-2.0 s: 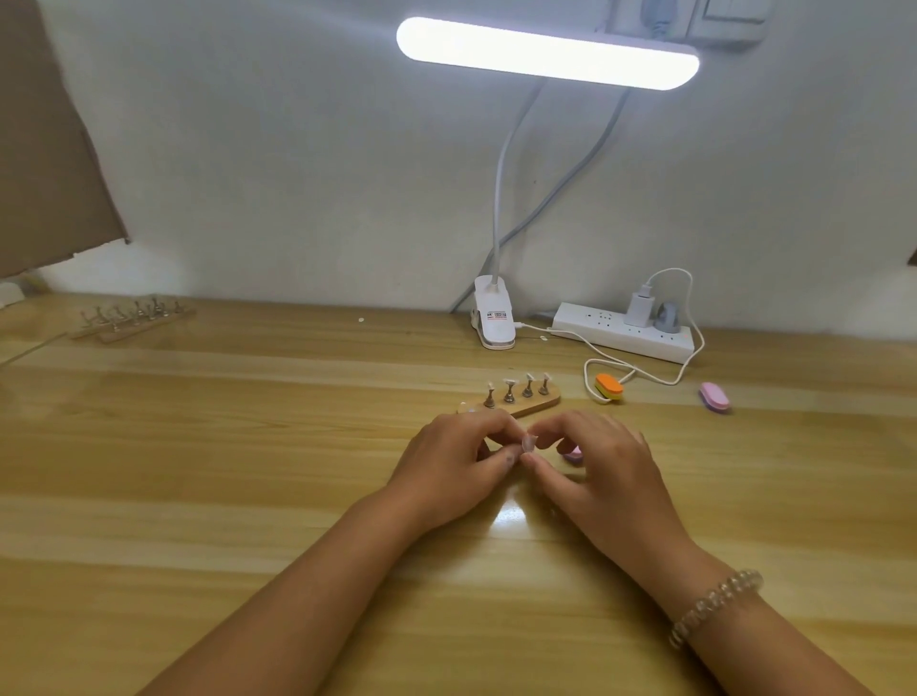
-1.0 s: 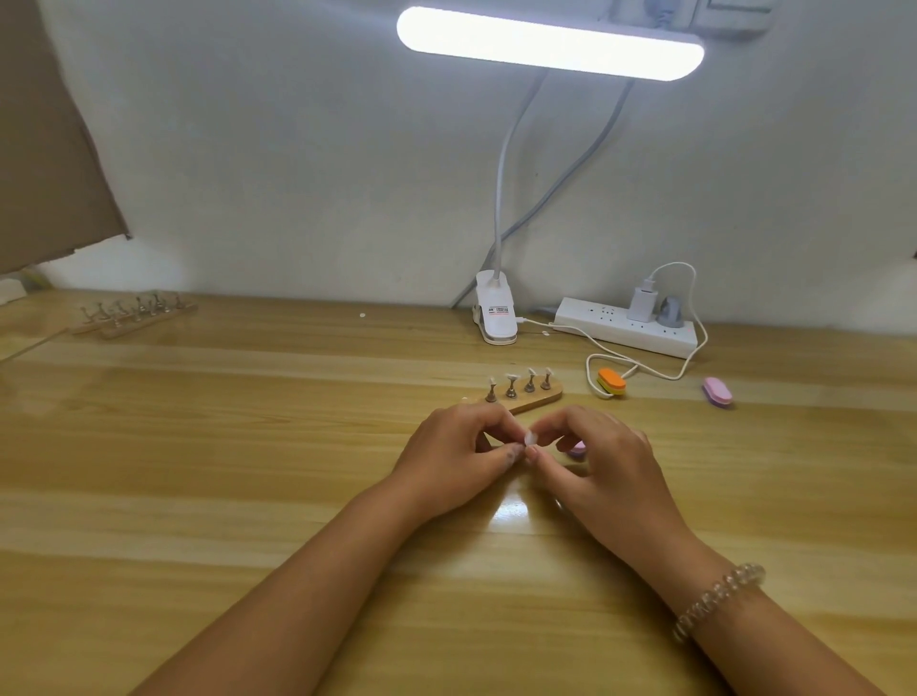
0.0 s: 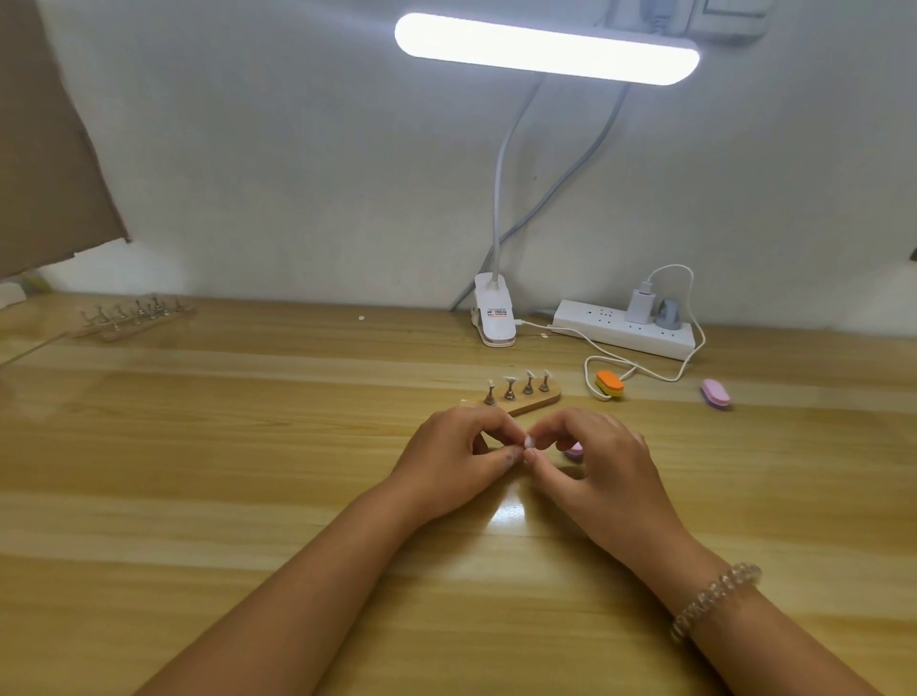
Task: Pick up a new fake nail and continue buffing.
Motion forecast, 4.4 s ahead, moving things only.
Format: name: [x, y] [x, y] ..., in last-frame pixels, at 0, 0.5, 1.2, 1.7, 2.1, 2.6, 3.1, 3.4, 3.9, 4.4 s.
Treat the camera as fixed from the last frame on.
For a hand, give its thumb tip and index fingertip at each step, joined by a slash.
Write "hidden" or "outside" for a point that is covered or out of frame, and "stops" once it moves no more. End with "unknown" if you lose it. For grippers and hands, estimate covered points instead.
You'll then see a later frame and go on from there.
pink nail buffer block: [575, 452] [575, 452] [575, 452] [570, 434] [532, 434] [532, 441] [533, 441] [535, 439] [531, 441] [532, 428]
fake nail on metal peg: [529, 443] [529, 445] [527, 444] [525, 434] hidden hidden hidden [518, 427] hidden hidden
left hand: [519, 451]/[533, 446] [518, 454]/[534, 450] [520, 451]/[528, 451] [520, 442]/[534, 430] [514, 445]/[531, 438] [512, 452]/[528, 447] [513, 455]/[531, 450] [512, 433]/[522, 433] [517, 450]/[531, 451] [514, 429]/[523, 430]
right hand: [526, 455]/[529, 445] [525, 458]/[528, 448] [539, 441]/[536, 427] [559, 435]/[572, 424] [524, 459]/[525, 415] [525, 460]/[528, 425] [527, 461]/[528, 422] [531, 459]/[532, 424] [527, 459]/[523, 421] [530, 452]/[526, 412]

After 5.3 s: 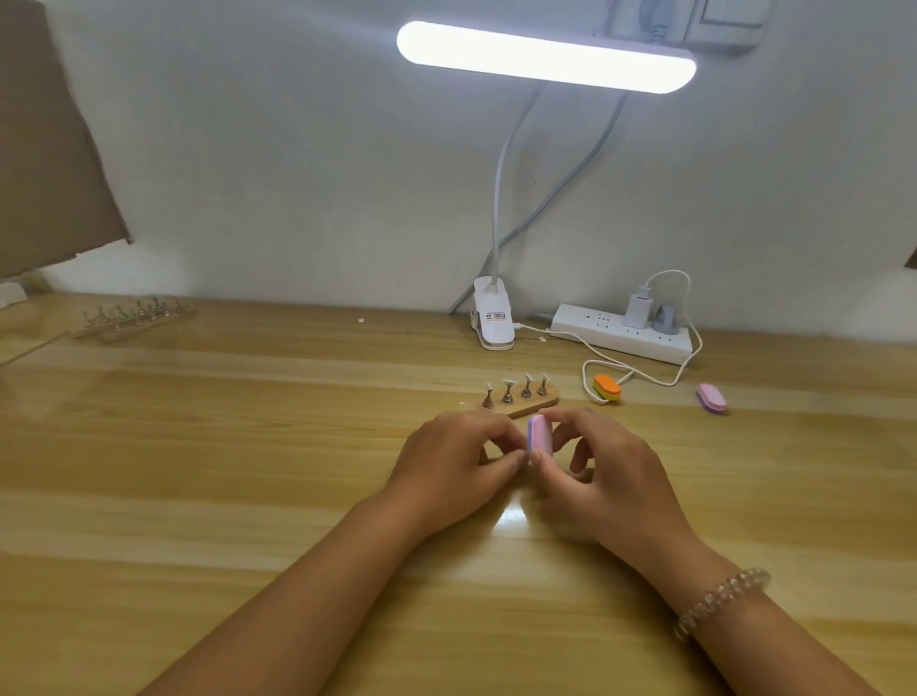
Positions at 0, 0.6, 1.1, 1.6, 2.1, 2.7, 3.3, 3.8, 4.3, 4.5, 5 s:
pink nail buffer block: [539, 436] [594, 438] hidden hidden hidden [593, 439] [586, 439] [579, 439] [562, 428] [558, 437] [550, 437]
fake nail on metal peg: hidden [523, 432] [526, 433] [527, 441] [526, 442] [472, 386] [460, 402] [455, 402] stops
fake nail on metal peg: [489, 396] [489, 396] [489, 396] [489, 396] [489, 396] [489, 396] [489, 396] [470, 393] [534, 435] [536, 446] hidden
wooden nail holder base: [513, 406] [513, 406] [513, 406] [513, 406] [513, 406] [513, 406] [502, 411] [495, 412] [501, 406] stops
left hand: [520, 454]/[527, 448] [518, 440]/[523, 440] [524, 438]/[531, 435] [514, 450]/[535, 448] [516, 444]/[534, 447] [470, 388]/[474, 389] [477, 412]/[457, 405] [475, 399]/[473, 389] [530, 445]/[537, 445] [531, 458]/[533, 455] [534, 457]/[536, 455]
right hand: [533, 457]/[535, 422] [559, 439]/[556, 410] [536, 450]/[531, 437] [529, 459]/[529, 439] [525, 459]/[525, 435] [574, 437]/[593, 411] [577, 436]/[582, 421] [572, 440]/[571, 428] [546, 437]/[564, 433] [543, 441]/[564, 438] [537, 452]/[559, 439]

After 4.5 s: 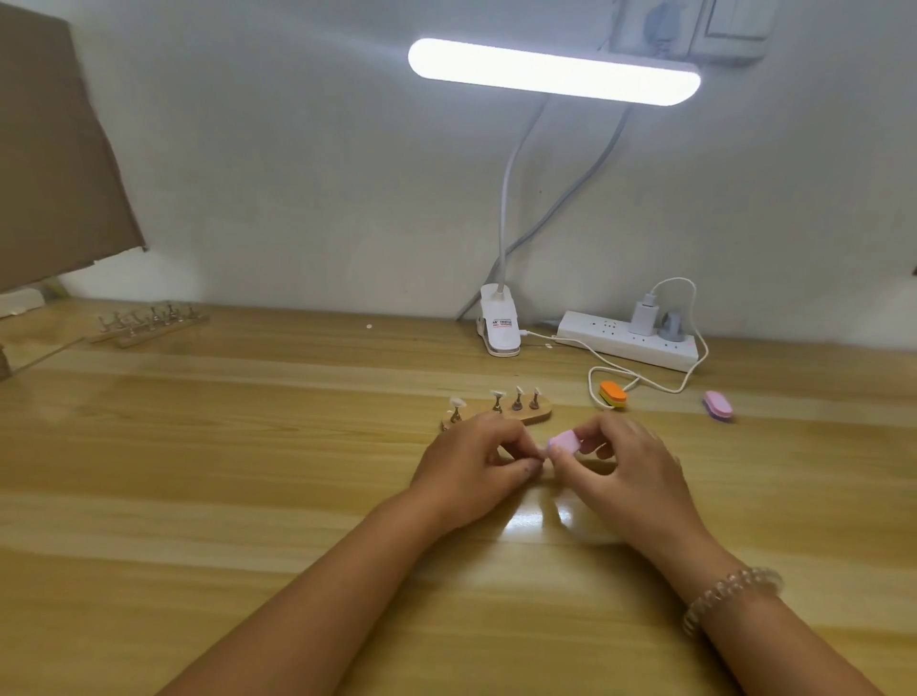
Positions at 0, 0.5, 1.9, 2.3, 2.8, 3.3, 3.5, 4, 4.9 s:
pink nail buffer block: [565, 443] [556, 443] [549, 450] [548, 448] [560, 434] [550, 440] [539, 450] [537, 449] [545, 439]
left hand: [538, 464]/[539, 461] [540, 463]/[542, 461] [536, 459]/[541, 456] [536, 456]/[542, 454] [528, 449]/[534, 447] [526, 451]/[541, 444] stops
right hand: [550, 447]/[570, 444] [544, 458]/[565, 445] [539, 462]/[557, 450] [538, 464]/[555, 447] [552, 452]/[561, 430] [543, 463]/[555, 440] [535, 477]/[548, 450] [534, 474]/[536, 444] [539, 463]/[550, 443]

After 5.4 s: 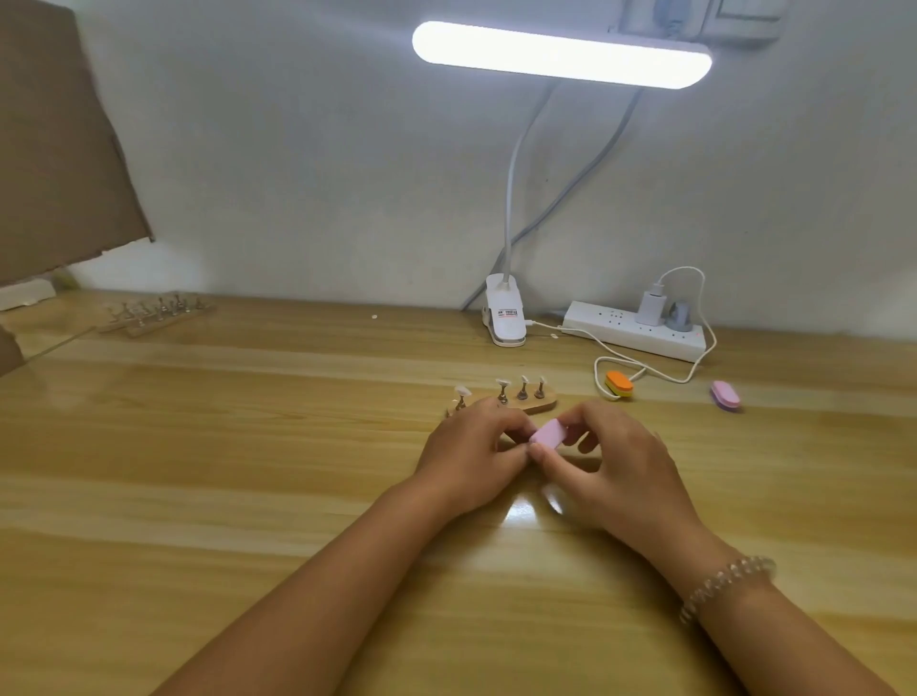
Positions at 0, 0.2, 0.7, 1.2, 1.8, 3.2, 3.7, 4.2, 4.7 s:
left hand: [539, 445]/[544, 440] [538, 446]/[550, 442] [529, 444]/[548, 436] [529, 435]/[548, 431] [527, 432]/[544, 430] [534, 442]/[544, 438] [526, 430]/[540, 432] stops
right hand: [534, 449]/[560, 436] [530, 459]/[553, 444] [533, 465]/[551, 448] [541, 452]/[552, 439] [535, 463]/[549, 441] [537, 451]/[546, 435] [544, 455]/[548, 423] [549, 450]/[562, 427] [555, 448]/[568, 430]

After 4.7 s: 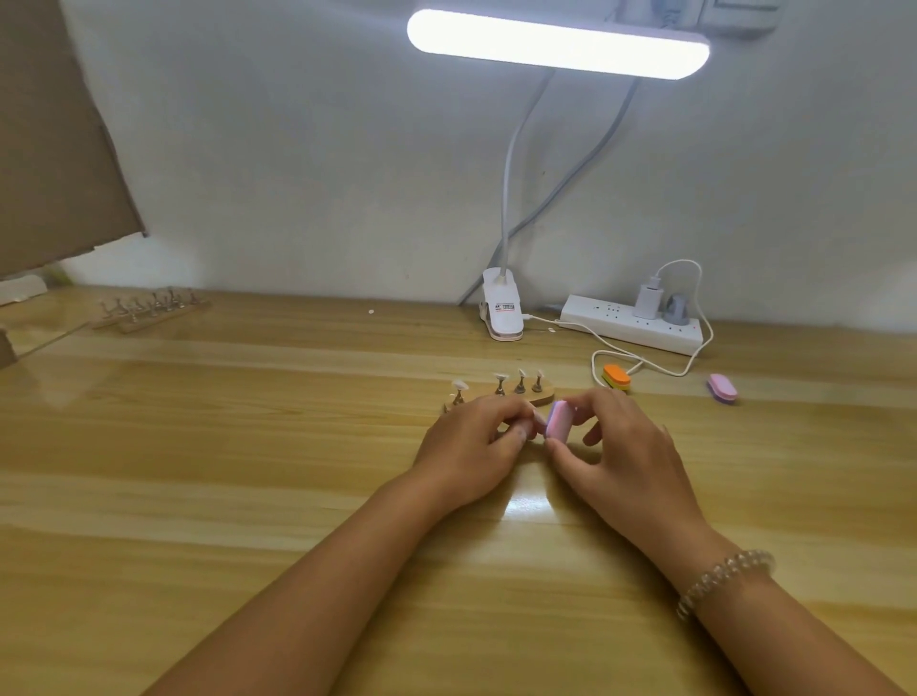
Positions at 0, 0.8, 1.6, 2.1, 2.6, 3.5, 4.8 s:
pink nail buffer block: [559, 420] [541, 435] [540, 437] [545, 434] [563, 416] [552, 428] [550, 424]
right hand: [553, 441]/[565, 423] [535, 461]/[552, 435] [533, 464]/[546, 434] [541, 459]/[550, 431] [549, 431]/[563, 419] [536, 444]/[556, 429] [536, 437]/[554, 422]

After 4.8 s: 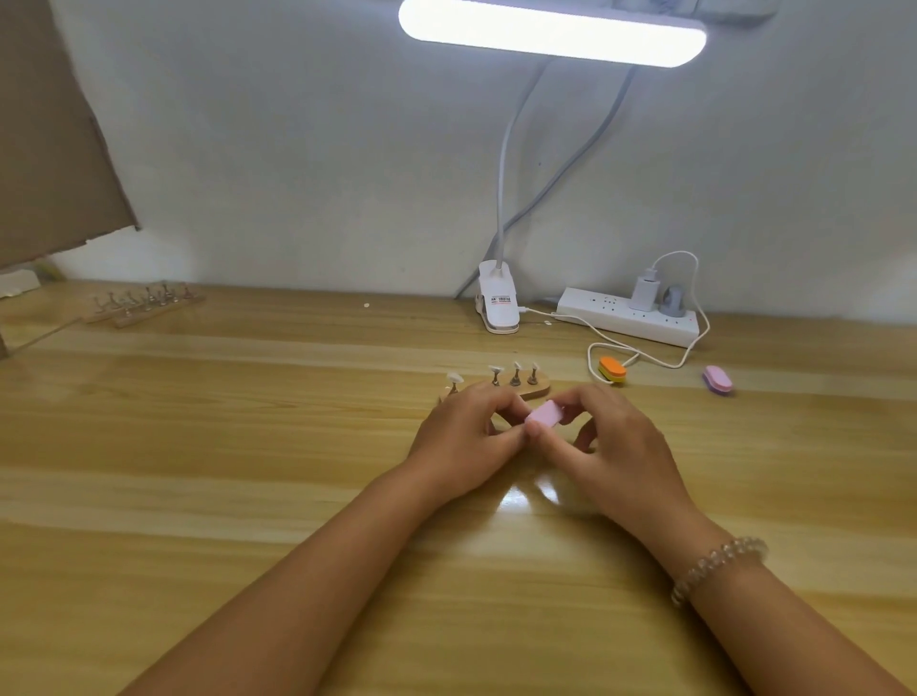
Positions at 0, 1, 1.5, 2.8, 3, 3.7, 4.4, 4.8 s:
pink nail buffer block: [545, 416] [546, 413] [558, 412] [547, 408] [538, 418] [554, 406] [538, 424] [562, 410]
left hand: [531, 429]/[536, 427] [522, 413]/[536, 418] [536, 428]/[540, 428] [525, 415]/[538, 416] [522, 415]/[538, 413] [532, 422]/[543, 422] stops
right hand: [530, 430]/[549, 414] [536, 439]/[542, 410] [539, 420]/[562, 413] [538, 426]/[541, 401] [527, 446]/[539, 413] [543, 420]/[550, 405] [526, 437]/[545, 423] [547, 419]/[562, 404]

